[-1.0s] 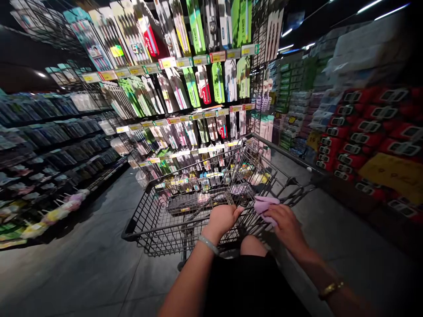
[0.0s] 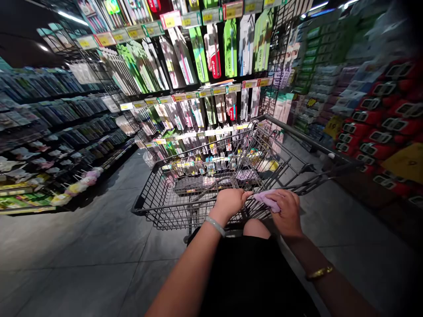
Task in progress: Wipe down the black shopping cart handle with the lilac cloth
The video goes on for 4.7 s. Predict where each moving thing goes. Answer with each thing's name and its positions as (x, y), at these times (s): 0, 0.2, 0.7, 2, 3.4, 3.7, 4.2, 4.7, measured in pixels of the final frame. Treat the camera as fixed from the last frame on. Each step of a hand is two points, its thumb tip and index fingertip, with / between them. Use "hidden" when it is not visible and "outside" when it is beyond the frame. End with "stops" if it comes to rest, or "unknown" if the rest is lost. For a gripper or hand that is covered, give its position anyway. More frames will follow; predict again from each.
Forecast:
lilac cloth: (268, 199) (264, 205) (257, 203) (250, 213) (272, 218) (264, 218) (221, 213) (212, 227)
black wire shopping cart: (219, 183) (219, 184) (219, 182) (223, 194) (247, 195) stops
left hand: (252, 193)/(242, 198) (251, 194)/(242, 196) (204, 196)/(201, 206) (221, 204)/(217, 214) (218, 209)/(210, 214) (213, 207)/(203, 219) (207, 207)/(201, 215) (200, 208)/(198, 215)
right hand: (272, 207)/(266, 199) (270, 215)/(260, 207) (259, 213)/(250, 205) (252, 225)/(239, 214) (263, 227)/(257, 219) (255, 229)/(246, 221) (222, 230)/(212, 227) (215, 234)/(204, 231)

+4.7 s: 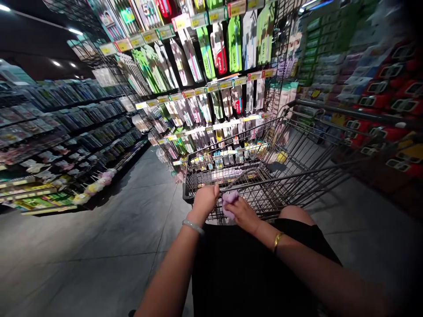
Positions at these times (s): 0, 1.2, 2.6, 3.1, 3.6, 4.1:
lilac cloth: (229, 203) (201, 193) (223, 190) (232, 190) (232, 191) (239, 187)
left hand: (217, 185)/(214, 193) (191, 190)/(194, 181) (197, 193)/(199, 201) (197, 192)/(199, 200) (216, 182)/(219, 184) (227, 175)/(222, 187)
right hand: (232, 208)/(222, 206) (206, 196)/(204, 186) (224, 190)/(225, 186) (239, 190)/(234, 184) (240, 194)/(228, 188) (253, 191)/(238, 184)

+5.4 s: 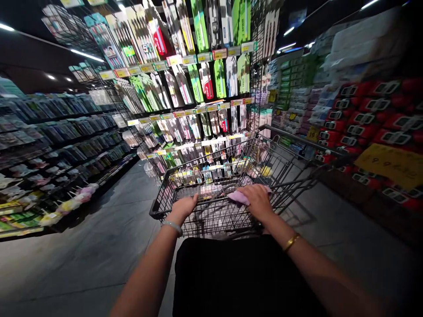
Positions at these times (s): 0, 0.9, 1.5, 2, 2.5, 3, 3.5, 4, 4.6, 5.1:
lilac cloth: (242, 195) (240, 199) (235, 207) (246, 202) (270, 196) (268, 180) (257, 182) (243, 178) (240, 148) (255, 171)
black wire shopping cart: (228, 187) (217, 189) (208, 191) (207, 192) (207, 194) (207, 195) (202, 192) stops
left hand: (200, 193)/(194, 208) (208, 191)/(200, 206) (223, 195)/(220, 201) (221, 194)/(216, 202) (220, 194)/(215, 204) (250, 186)/(247, 193) (248, 190)/(247, 197) (246, 189)/(246, 197) stops
right hand: (251, 198)/(240, 190) (250, 200)/(237, 193) (243, 208)/(230, 204) (258, 208)/(248, 198) (272, 191)/(267, 192) (266, 185)/(262, 192) (255, 182)/(250, 185) (245, 171)/(241, 174) (244, 149)/(244, 150) (266, 169)/(257, 174)

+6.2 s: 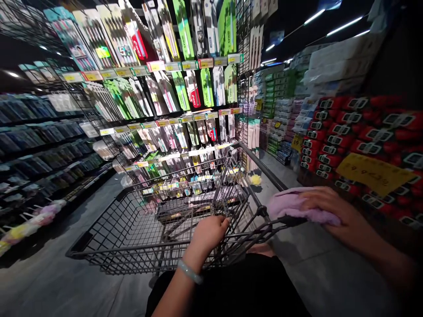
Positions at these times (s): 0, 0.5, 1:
lilac cloth: (296, 206) (270, 219) (268, 238)
black wire shopping cart: (180, 216) (175, 221) (182, 225)
left hand: (229, 218)/(225, 229) (220, 228)/(219, 240) (219, 245)/(223, 265)
right hand: (311, 212)/(301, 209) (275, 215)/(264, 215) (269, 227)/(263, 225)

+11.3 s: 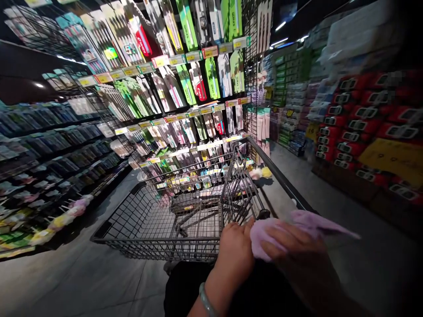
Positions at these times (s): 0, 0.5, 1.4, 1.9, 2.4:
lilac cloth: (288, 232) (276, 222) (274, 216) (260, 208) (266, 198)
black wire shopping cart: (193, 213) (196, 209) (197, 214) (195, 215) (206, 214)
left hand: (256, 241)/(256, 222) (244, 226)/(239, 231) (219, 224)/(214, 231) (232, 214)/(227, 220) (249, 207)/(247, 207)
right hand: (280, 254)/(263, 245) (263, 239)/(252, 234) (259, 227)/(248, 221) (262, 218)/(248, 209) (264, 203)/(255, 195)

